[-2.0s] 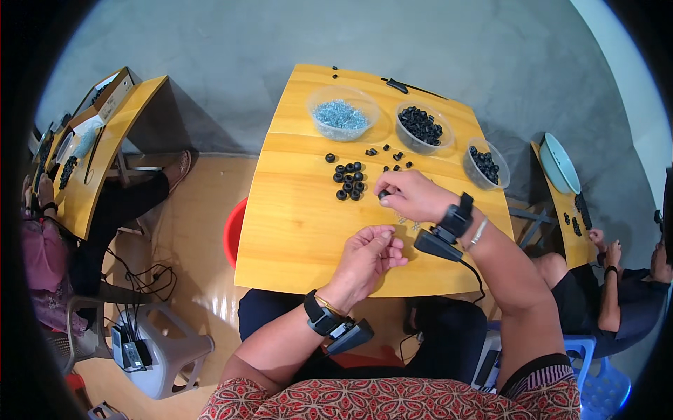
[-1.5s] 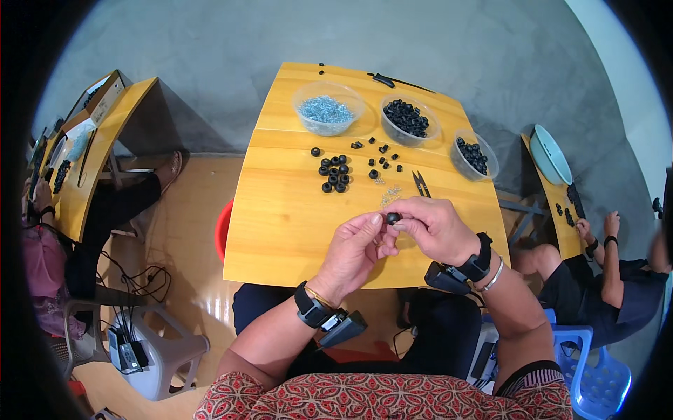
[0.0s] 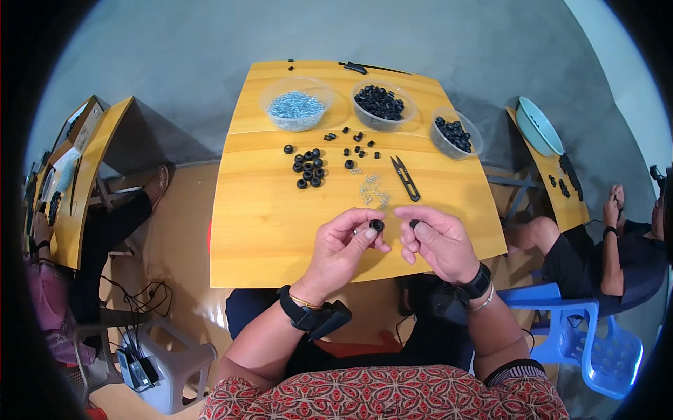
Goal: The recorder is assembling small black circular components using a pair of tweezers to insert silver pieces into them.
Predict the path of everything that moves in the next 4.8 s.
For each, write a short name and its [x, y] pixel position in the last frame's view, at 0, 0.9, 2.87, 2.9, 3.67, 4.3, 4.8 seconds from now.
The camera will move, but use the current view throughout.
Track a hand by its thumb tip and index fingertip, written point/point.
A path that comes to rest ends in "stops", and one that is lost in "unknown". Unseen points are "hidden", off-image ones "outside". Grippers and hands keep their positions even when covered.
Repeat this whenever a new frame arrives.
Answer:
small silver spring: hidden hidden [382, 203] [383, 206] [378, 223] stops
right hand: [422, 225]/[402, 213] [398, 171]/[396, 169] [396, 198]/[397, 193] [396, 204]/[397, 199] [390, 223]/[391, 218] [390, 217]/[391, 210] [426, 216]/[413, 224]

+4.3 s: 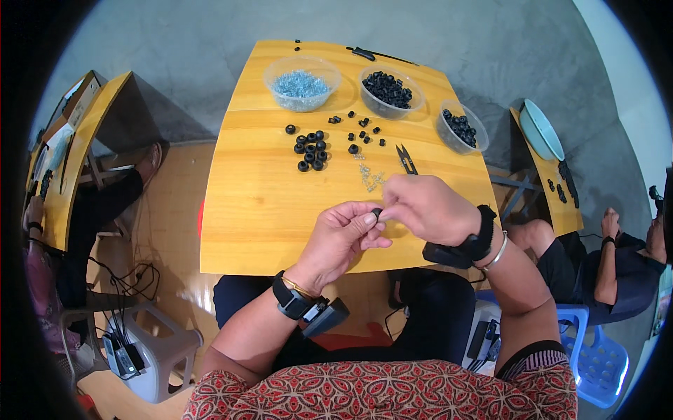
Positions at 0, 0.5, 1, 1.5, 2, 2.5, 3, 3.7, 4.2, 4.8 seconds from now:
round black plastic bead housing: [376, 213] [378, 211] [377, 213] [379, 216] [380, 217] [382, 217] [382, 218] [383, 217] [385, 220] [388, 224]
small black plastic plunger: hidden hidden [416, 212] [408, 210] [416, 211] [401, 215] [402, 211] [393, 220] [393, 223] [396, 226]
left hand: [373, 214]/[383, 206] [371, 212]/[387, 207] [367, 213]/[382, 208] [370, 214]/[384, 209] [370, 215]/[384, 210] [372, 217]/[385, 212] [375, 217]/[386, 212] [374, 216]/[386, 211] [381, 222]/[388, 212] [384, 225]/[390, 217]
right hand: [396, 206]/[398, 199] [434, 208]/[420, 215] [426, 217]/[405, 198] [422, 213]/[405, 199] [427, 209]/[411, 206] [407, 221]/[405, 209] [411, 214]/[408, 207] [398, 225]/[400, 217] [399, 226]/[400, 222] [402, 228]/[404, 224]

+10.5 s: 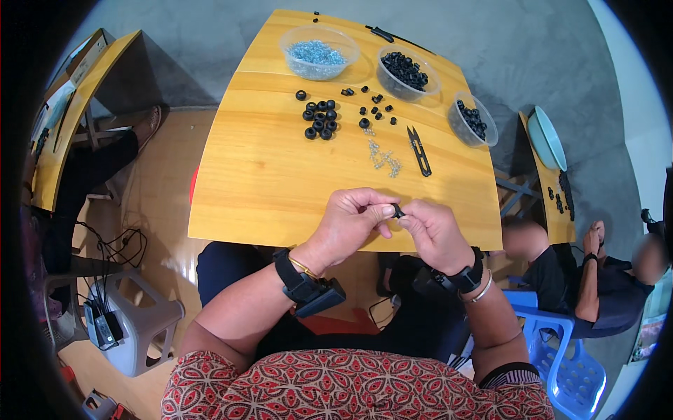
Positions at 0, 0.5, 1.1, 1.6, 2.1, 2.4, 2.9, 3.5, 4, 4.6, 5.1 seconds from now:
round black plastic bead housing: [395, 210] [394, 210] [392, 209] [391, 209] [390, 204] [394, 212] [396, 206] [393, 214] [395, 210] [389, 220] [390, 226]
small black plastic plunger: [402, 214] [399, 214] [398, 212] [396, 213] [396, 209] [399, 217] hidden hidden hidden [390, 229] [391, 235]
left hand: [391, 209]/[399, 202] [391, 208]/[400, 203] [388, 205]/[396, 203] [388, 205]/[396, 203] [387, 202]/[396, 197] [392, 210]/[394, 180] [390, 206]/[390, 178] [392, 214]/[399, 197] [393, 213]/[401, 190] [409, 259]/[416, 198] [410, 252]/[411, 209]
right hand: [404, 219]/[404, 220] [400, 216]/[397, 230] [400, 217]/[402, 217] [395, 219]/[397, 222] [393, 216]/[395, 213] [399, 220]/[398, 209] [400, 219]/[395, 199] [393, 225]/[385, 203] [392, 221]/[390, 200] [384, 236]/[387, 209] [392, 240]/[387, 216]

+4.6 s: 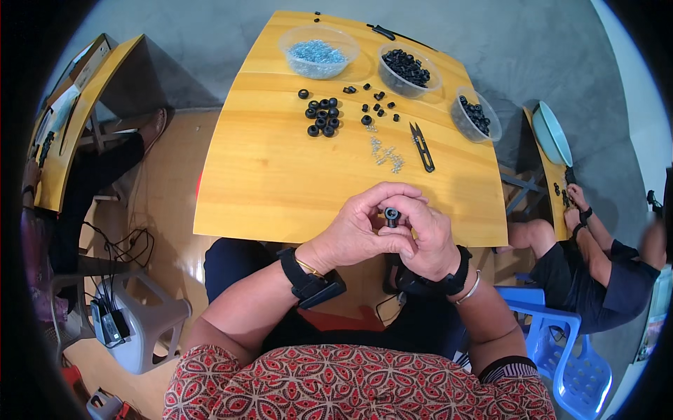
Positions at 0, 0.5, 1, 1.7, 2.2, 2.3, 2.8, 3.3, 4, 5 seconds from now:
round black plastic bead housing: [391, 214] [393, 220] [402, 211] [395, 206] [406, 233] [404, 236] [402, 234] [417, 215] [409, 204] [408, 209]
small black plastic plunger: [392, 224] [393, 229] hidden hidden [407, 244] [405, 246] [405, 243] [419, 224] [416, 210] [411, 217]
left hand: [411, 253]/[418, 193] [413, 246]/[413, 203] [402, 210]/[402, 215] [396, 207]/[403, 213] [415, 301]/[430, 182] [425, 289]/[441, 203] [430, 267]/[430, 214] [403, 200]/[411, 210] [397, 199]/[405, 200] [399, 202]/[406, 207]
right hand: [387, 231]/[389, 203] [395, 234]/[389, 210] [402, 219]/[402, 199] [386, 222]/[391, 199] [382, 251]/[401, 227] [380, 250]/[399, 229] [389, 243]/[404, 228] [405, 234]/[415, 210] [409, 217]/[421, 223] [405, 228]/[425, 225]

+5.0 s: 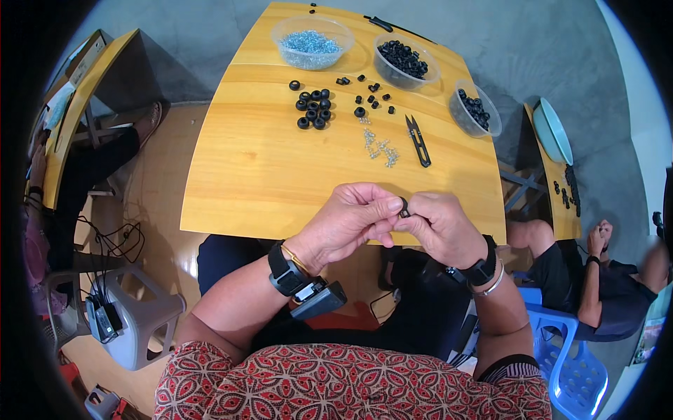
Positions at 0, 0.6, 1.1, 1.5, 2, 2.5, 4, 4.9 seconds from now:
round black plastic bead housing: [402, 206] [403, 210] [397, 210] [405, 208] [401, 216] [401, 220] [401, 226] [403, 244]
small black plastic plunger: [405, 214] [407, 216] [408, 217] [409, 218] [404, 227] [404, 231] [404, 237] [407, 256]
left hand: [392, 198]/[400, 204] [395, 204]/[408, 211] [400, 212]/[410, 216] [395, 205]/[400, 215] [415, 270]/[426, 183] [420, 251]/[424, 196] [422, 284]/[433, 191] [433, 272]/[435, 220]
right hand: [398, 226]/[419, 223] [400, 223]/[399, 199] [393, 227]/[391, 197] [396, 226]/[399, 199] [386, 236]/[397, 208] [387, 236]/[399, 213] [381, 247]/[393, 215] [381, 270]/[392, 236]

